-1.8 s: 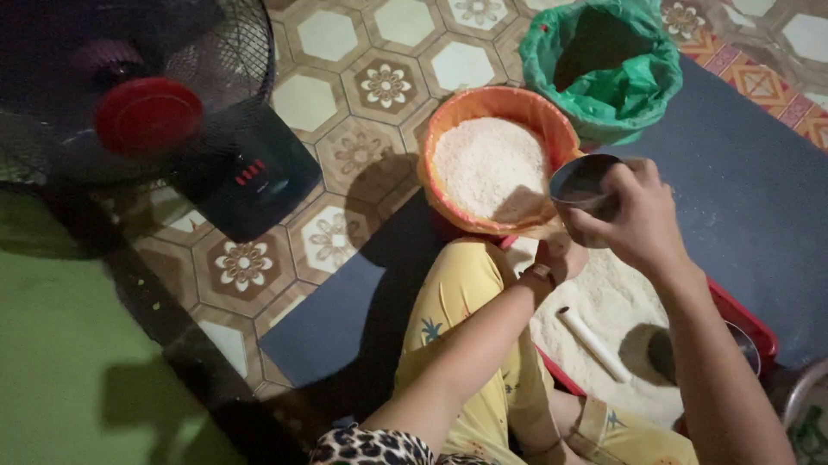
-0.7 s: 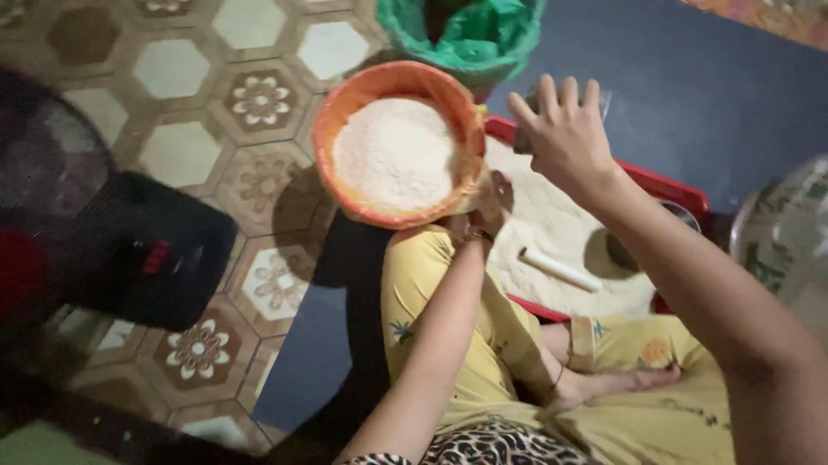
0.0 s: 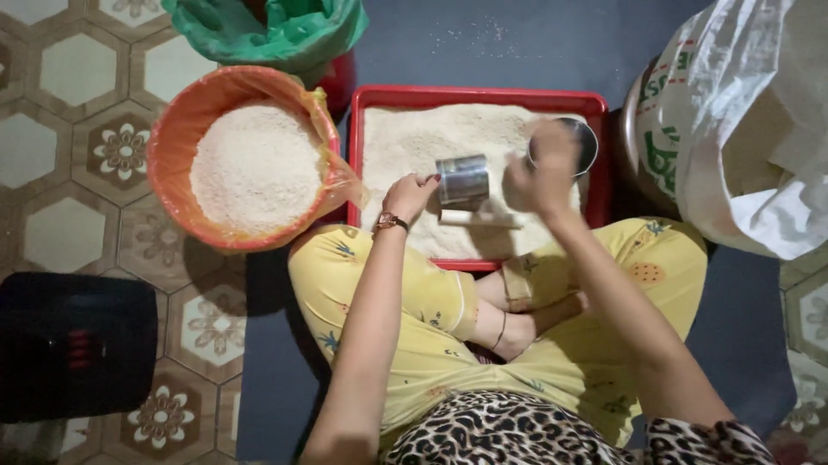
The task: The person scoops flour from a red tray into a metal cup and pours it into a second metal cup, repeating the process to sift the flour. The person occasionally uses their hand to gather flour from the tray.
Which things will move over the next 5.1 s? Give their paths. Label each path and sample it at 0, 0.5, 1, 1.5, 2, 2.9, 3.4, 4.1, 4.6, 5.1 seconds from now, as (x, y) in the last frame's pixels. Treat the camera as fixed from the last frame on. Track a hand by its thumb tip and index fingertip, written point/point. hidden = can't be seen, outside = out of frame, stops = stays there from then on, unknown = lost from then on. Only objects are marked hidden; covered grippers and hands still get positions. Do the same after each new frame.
small steel cup: (462, 181) (430, 172) (410, 159) (435, 170) (437, 169) (458, 168) (458, 168) (458, 168) (458, 168) (451, 152)
large steel cup: (564, 149) (511, 154) (492, 162) (519, 149) (507, 160) (514, 132) (538, 148) (534, 142) stops
short white pipe: (480, 218) (480, 218) (480, 218) (480, 218) (480, 218) (480, 218) (480, 218) (484, 147) (454, 176) (445, 205)
left hand: (443, 180)/(431, 186) (421, 165)/(413, 166) (399, 153)/(394, 156) (434, 165)/(422, 160) (442, 174)/(436, 159) (435, 168)/(434, 163) (444, 226)/(436, 208) (398, 143)/(394, 137) (389, 140)/(387, 141) (394, 161)/(389, 163)
right hand: (510, 155)/(527, 150) (532, 152)/(554, 143) (482, 180)/(520, 137) (489, 182)/(533, 135) (503, 164)/(542, 143) (493, 175)/(531, 141) (497, 174)/(530, 135) (485, 170)/(489, 145) (462, 191)/(458, 174) (430, 166)/(458, 159)

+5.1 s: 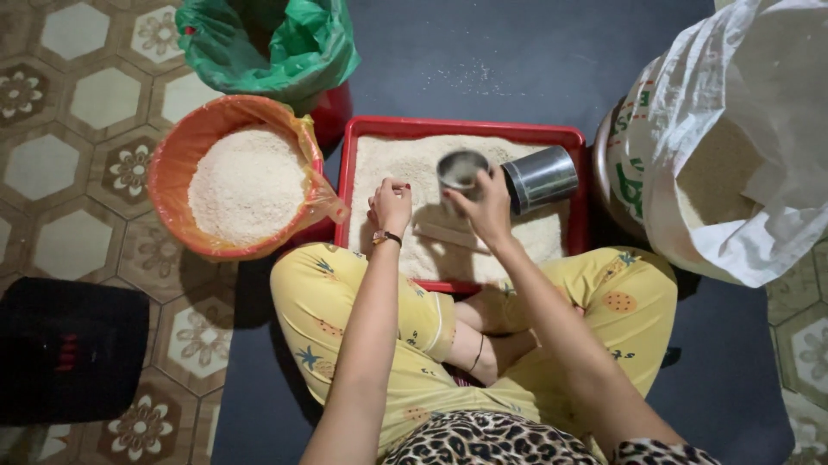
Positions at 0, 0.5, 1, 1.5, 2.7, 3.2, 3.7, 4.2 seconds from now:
small steel cup: (463, 178) (336, 132) (265, 72) (396, 84) (434, 158) (417, 173) (444, 189) (427, 170)
large steel cup: (540, 180) (540, 180) (540, 180) (540, 180) (534, 167) (537, 171) (505, 184) (512, 168)
left hand: (408, 186)/(404, 188) (411, 188)/(401, 191) (412, 183)/(406, 184) (420, 180)/(415, 175) (441, 177)/(441, 180) (421, 175)/(421, 171) (465, 198)/(462, 198) (439, 183)/(440, 177)
right hand: (443, 190)/(469, 185) (328, 180)/(288, 133) (242, 115)/(200, 99) (373, 119)/(344, 68) (507, 199)/(546, 156) (507, 193)/(549, 160) (479, 205)/(519, 169) (509, 178)/(550, 162)

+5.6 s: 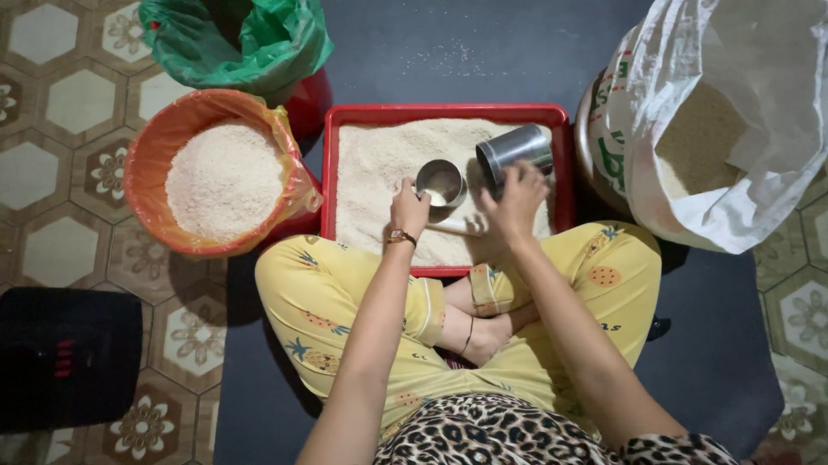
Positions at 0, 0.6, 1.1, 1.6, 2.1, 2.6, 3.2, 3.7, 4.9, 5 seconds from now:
small steel cup: (439, 189) (420, 184) (425, 176) (425, 176) (426, 172) (292, 118) (265, 103) (388, 96) (405, 168) (389, 165)
short white pipe: (446, 225) (427, 220) (428, 155) (423, 199) (447, 221) stops
left hand: (427, 193)/(418, 185) (404, 182)/(399, 176) (361, 156)/(359, 151) (360, 153)/(358, 145) (359, 158)/(359, 150) (350, 167)/(355, 178) (377, 171)/(384, 178) (377, 162)/(383, 161) (399, 172)/(401, 173) (392, 168)/(392, 163)
right hand: (481, 197)/(501, 177) (429, 228)/(429, 217) (430, 166)/(434, 156) (434, 210)/(430, 195) (426, 188)/(438, 180) (302, 149)/(301, 110) (263, 145)/(214, 140) (389, 135)/(370, 86) (494, 176)/(537, 130) (494, 176)/(537, 131)

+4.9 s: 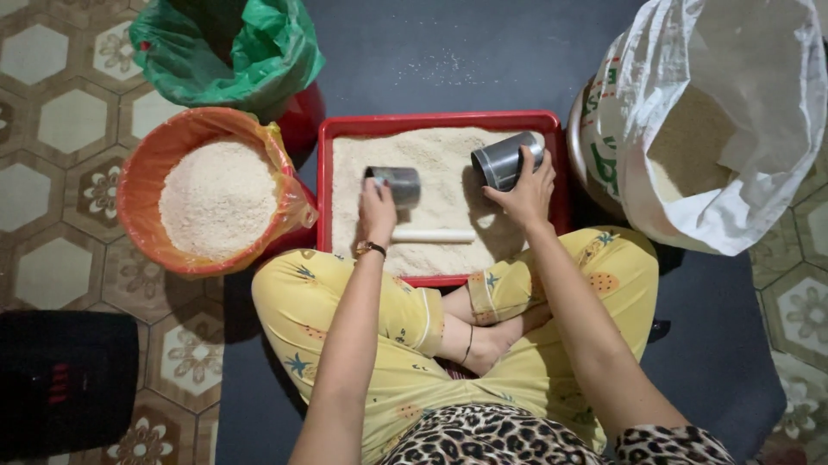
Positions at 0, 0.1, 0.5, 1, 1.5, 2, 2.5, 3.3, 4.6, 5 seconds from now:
small steel cup: (393, 186) (378, 183) (422, 189) (409, 173) (447, 190) (445, 193) (445, 193) (445, 193) (405, 142) (295, 128)
large steel cup: (507, 160) (510, 161) (487, 178) (489, 165) (501, 150) (494, 147) (512, 150) stops
short white pipe: (432, 235) (432, 235) (432, 235) (432, 235) (432, 235) (432, 235) (432, 235) (456, 173) (431, 230) (431, 230)
left hand: (388, 190)/(390, 190) (381, 186)/(381, 181) (440, 200)/(438, 192) (401, 179)/(403, 180) (449, 215)/(449, 209) (431, 213)/(421, 210) (434, 240)/(427, 223) (425, 193)/(419, 172) (387, 170)/(383, 169) (398, 174)/(396, 177)
right hand: (482, 192)/(523, 145) (482, 191)/(523, 146) (463, 203)/(502, 161) (500, 165)/(524, 160) (476, 193)/(523, 160) (473, 190)/(506, 164) (535, 151)/(546, 161) (466, 192)/(473, 176) (393, 164)/(426, 144) (298, 165)/(281, 120)

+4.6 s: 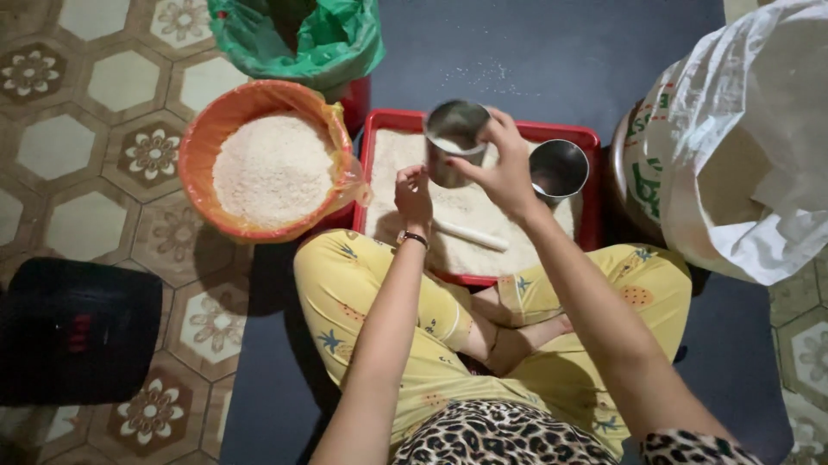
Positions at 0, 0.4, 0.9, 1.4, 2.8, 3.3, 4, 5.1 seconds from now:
small steel cup: (457, 142) (354, 116) (344, 55) (317, 25) (425, 144) (445, 180) (445, 184) (462, 187)
large steel cup: (556, 172) (556, 172) (556, 172) (556, 172) (536, 173) (519, 172) (535, 168) (545, 156)
left hand: (422, 169)/(419, 168) (434, 174)/(431, 176) (443, 167)/(440, 170) (439, 176)/(439, 170) (445, 154)/(441, 153) (439, 177)/(436, 174) (463, 196)/(460, 194) (468, 209)/(469, 207)
right hand: (444, 161)/(478, 147) (352, 151)/(347, 105) (303, 86)/(277, 68) (310, 72)/(254, 62) (543, 188)/(568, 167) (524, 179)/(543, 165) (500, 201)/(538, 159) (512, 187)/(562, 160)

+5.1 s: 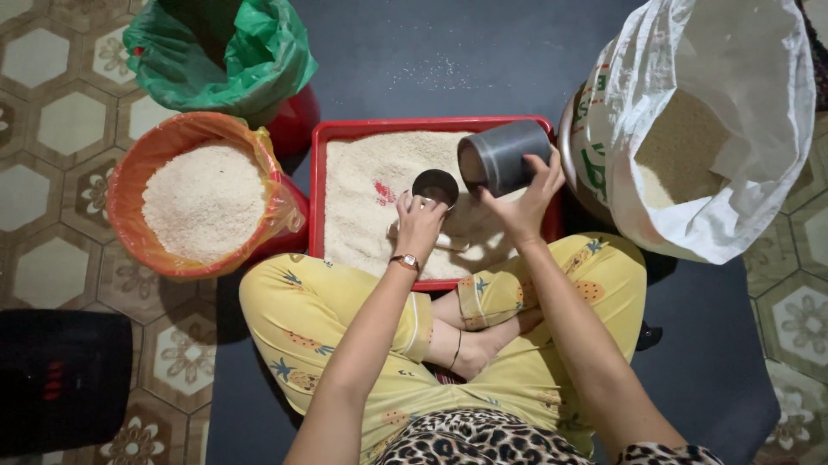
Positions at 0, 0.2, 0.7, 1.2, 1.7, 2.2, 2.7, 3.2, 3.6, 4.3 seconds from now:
small steel cup: (435, 192) (432, 193) (414, 200) (424, 193) (448, 191) (441, 195) (439, 195) (442, 190) (351, 135) (243, 101)
large steel cup: (505, 158) (483, 160) (488, 155) (493, 174) (508, 159) stops
short white pipe: (440, 242) (440, 242) (440, 242) (440, 242) (440, 236) (438, 203) (437, 170) (430, 235) stops
left hand: (443, 214)/(444, 211) (429, 222)/(431, 212) (400, 193)/(386, 180) (430, 210)/(423, 207) (447, 212)/(439, 207) (436, 204)/(426, 195) (380, 194)/(378, 190) (389, 191)/(388, 192) (395, 185)/(397, 193) (391, 183)/(389, 183)
right hand: (480, 189)/(526, 157) (460, 203)/(496, 168) (464, 192)/(496, 162) (515, 167)/(532, 161) (467, 229)/(470, 224) (434, 239)/(429, 224) (449, 181)/(449, 168) (446, 210)/(454, 200) (344, 152)/(367, 123) (208, 143)/(171, 128)

